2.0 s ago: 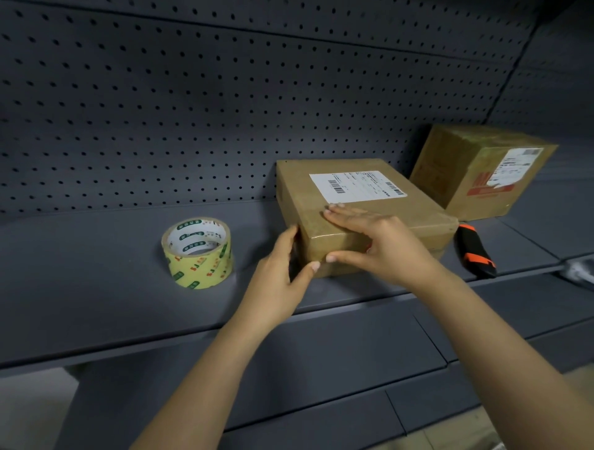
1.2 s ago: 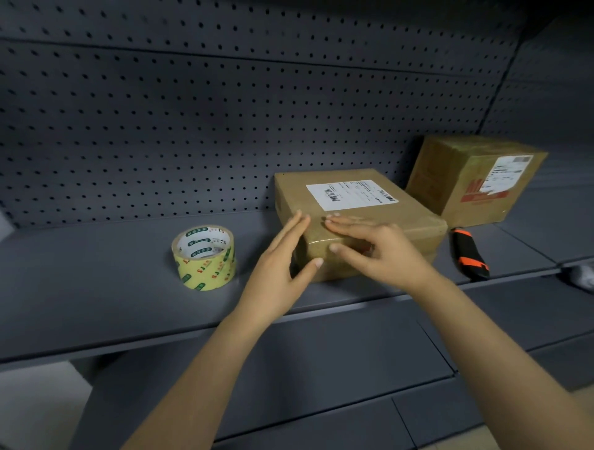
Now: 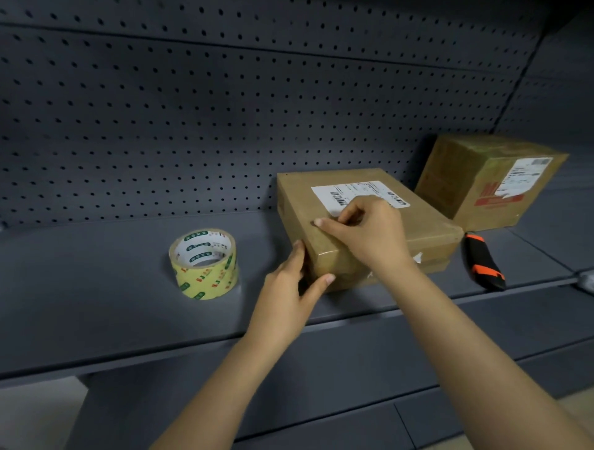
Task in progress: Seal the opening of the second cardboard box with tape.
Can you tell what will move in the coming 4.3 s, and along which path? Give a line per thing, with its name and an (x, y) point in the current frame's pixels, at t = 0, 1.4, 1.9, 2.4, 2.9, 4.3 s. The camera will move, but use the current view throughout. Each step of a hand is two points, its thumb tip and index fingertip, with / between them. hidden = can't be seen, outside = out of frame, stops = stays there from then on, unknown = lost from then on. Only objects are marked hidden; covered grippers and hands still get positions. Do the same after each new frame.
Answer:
flat cardboard box with white label: (362, 223) (362, 223) (357, 227) (349, 232) (355, 240) (369, 238)
left hand: (330, 273)/(300, 234) (328, 269)/(295, 217) (319, 270)/(292, 214) (301, 263)/(303, 232) (423, 283)/(408, 247) (303, 246)/(301, 246)
right hand: (317, 218)/(341, 225) (329, 225)/(333, 226) (362, 238)/(358, 225) (378, 262)/(408, 223) (439, 288)/(439, 244) (385, 271)/(375, 249)

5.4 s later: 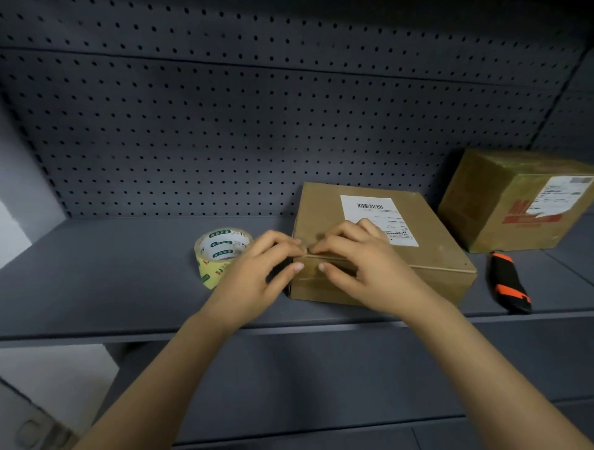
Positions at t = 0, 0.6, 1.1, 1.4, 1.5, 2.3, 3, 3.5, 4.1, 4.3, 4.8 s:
roll of clear tape with yellow-green print: (221, 256) (221, 256) (221, 256) (221, 256) (221, 256) (228, 258) (221, 269) (236, 301) (302, 317) (316, 317) (325, 303)
left hand: (300, 262)/(303, 253) (300, 263)/(308, 248) (293, 264)/(299, 249) (295, 262)/(301, 253) (295, 263)/(302, 250) (248, 283)/(240, 253) (221, 280)/(215, 262) (236, 315)/(242, 297) (310, 294)/(303, 302) (328, 294)/(322, 305) (330, 279)/(332, 285)
right hand: (320, 265)/(309, 252) (323, 263)/(319, 248) (324, 264)/(316, 247) (323, 263)/(313, 250) (323, 264)/(313, 249) (331, 269)/(327, 265) (241, 281)/(248, 259) (266, 266)/(268, 270) (322, 278)/(326, 280) (337, 278)/(342, 282) (329, 233)/(334, 235)

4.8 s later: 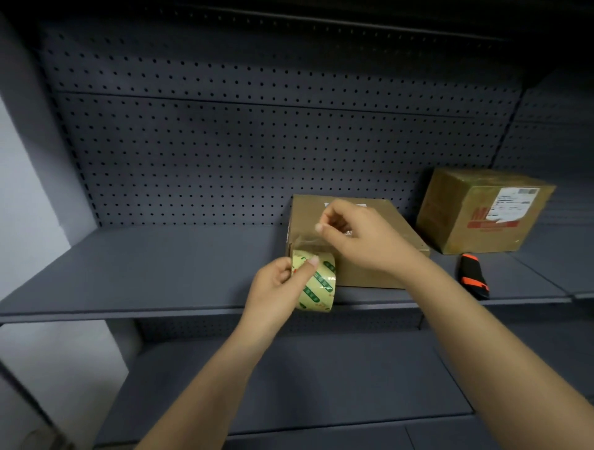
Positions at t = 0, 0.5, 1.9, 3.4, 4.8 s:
roll of clear tape with yellow-green print: (314, 281) (318, 275) (305, 276) (308, 277) (351, 328)
left hand: (316, 259)/(319, 266) (315, 257)/(320, 269) (300, 247)/(296, 272) (304, 253)/(311, 270) (339, 301)/(346, 317)
right hand: (316, 225)/(320, 227) (313, 215)/(318, 221) (306, 221)/(309, 227) (303, 244)/(294, 233) (319, 280)/(303, 262)

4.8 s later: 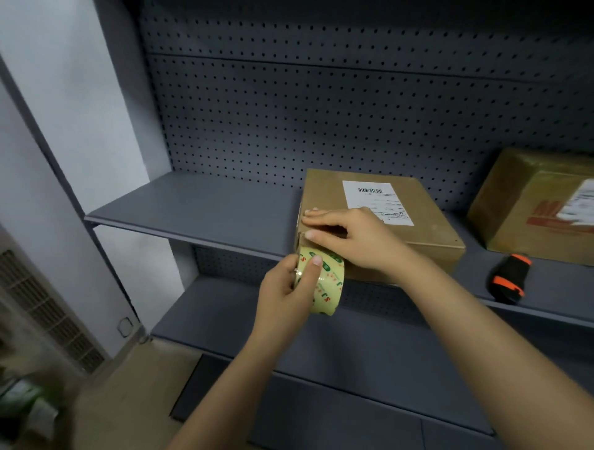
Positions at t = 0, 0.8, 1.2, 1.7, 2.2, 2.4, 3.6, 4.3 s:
roll of clear tape with yellow-green print: (320, 280) (317, 293) (318, 290) (313, 283) (312, 279) (312, 279) (341, 292) (343, 292)
black and orange utility knife: (509, 278) (509, 278) (509, 278) (509, 278) (509, 278) (509, 278) (525, 272) (460, 235)
left hand: (316, 254)/(323, 272) (314, 261)/(320, 282) (312, 258)/(317, 285) (309, 247)/(311, 276) (308, 239)/(308, 272) (310, 242)/(310, 265) (343, 257)/(334, 278) (344, 257)/(327, 257)
right hand: (308, 235)/(301, 217) (307, 234)/(303, 218) (309, 232)/(303, 214) (310, 229)/(309, 211) (309, 229)/(307, 212) (309, 229)/(311, 212) (486, 272)/(510, 269) (460, 239)/(479, 216)

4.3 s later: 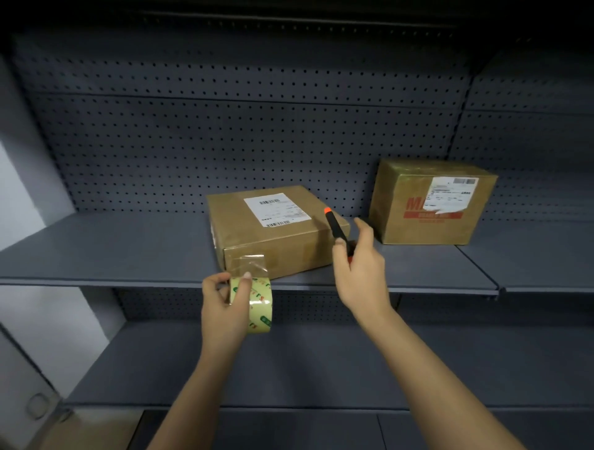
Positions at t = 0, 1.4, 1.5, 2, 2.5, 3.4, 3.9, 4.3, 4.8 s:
roll of clear tape with yellow-green print: (251, 304) (254, 303) (252, 303) (254, 303) (263, 302) (265, 302) (267, 334) (246, 337) (249, 337)
black and orange utility knife: (339, 235) (289, 257) (294, 256) (301, 219) (363, 214) (370, 261) stops
left hand: (246, 271)/(234, 273) (234, 278)/(238, 277) (233, 279)/(237, 277) (234, 276)/(237, 277) (244, 274)/(244, 275) (248, 274)/(247, 278) (245, 302)/(248, 304) (224, 310)/(225, 311) (223, 310)/(225, 312)
right hand: (340, 238)/(354, 216) (290, 262)/(298, 255) (294, 261)/(303, 254) (304, 226)/(305, 219) (359, 222)/(370, 209) (267, 243)/(267, 236) (241, 256)/(246, 247) (246, 269)/(244, 247) (231, 258)/(245, 247)

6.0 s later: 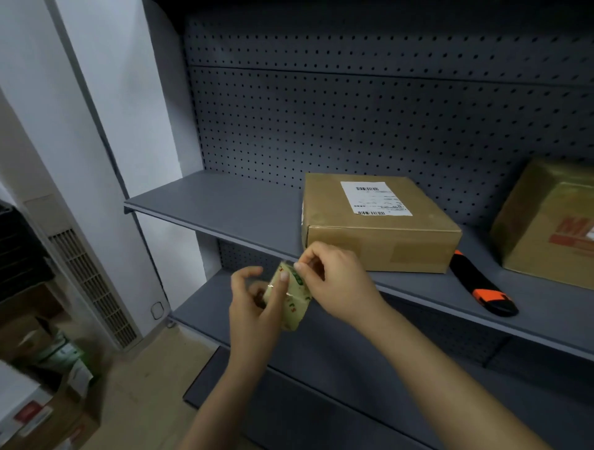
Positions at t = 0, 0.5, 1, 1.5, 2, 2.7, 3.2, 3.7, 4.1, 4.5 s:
roll of clear tape with yellow-green print: (289, 296) (250, 271) (278, 211) (279, 234) stops
left hand: (283, 273)/(272, 270) (262, 251)/(250, 264) (295, 181)/(272, 200) (301, 201)/(285, 217) (307, 206)/(287, 218) (310, 211)/(287, 222) (308, 208)/(287, 216) (308, 212)/(295, 220) (308, 211)/(288, 220) (297, 202)/(281, 222)
right hand: (298, 262)/(301, 268) (278, 238)/(277, 245) (324, 176)/(323, 183) (335, 189)/(335, 197) (343, 199)/(343, 205) (341, 206)/(344, 212) (343, 203)/(345, 210) (341, 212)/(341, 216) (355, 212)/(355, 205) (315, 216)/(322, 205)

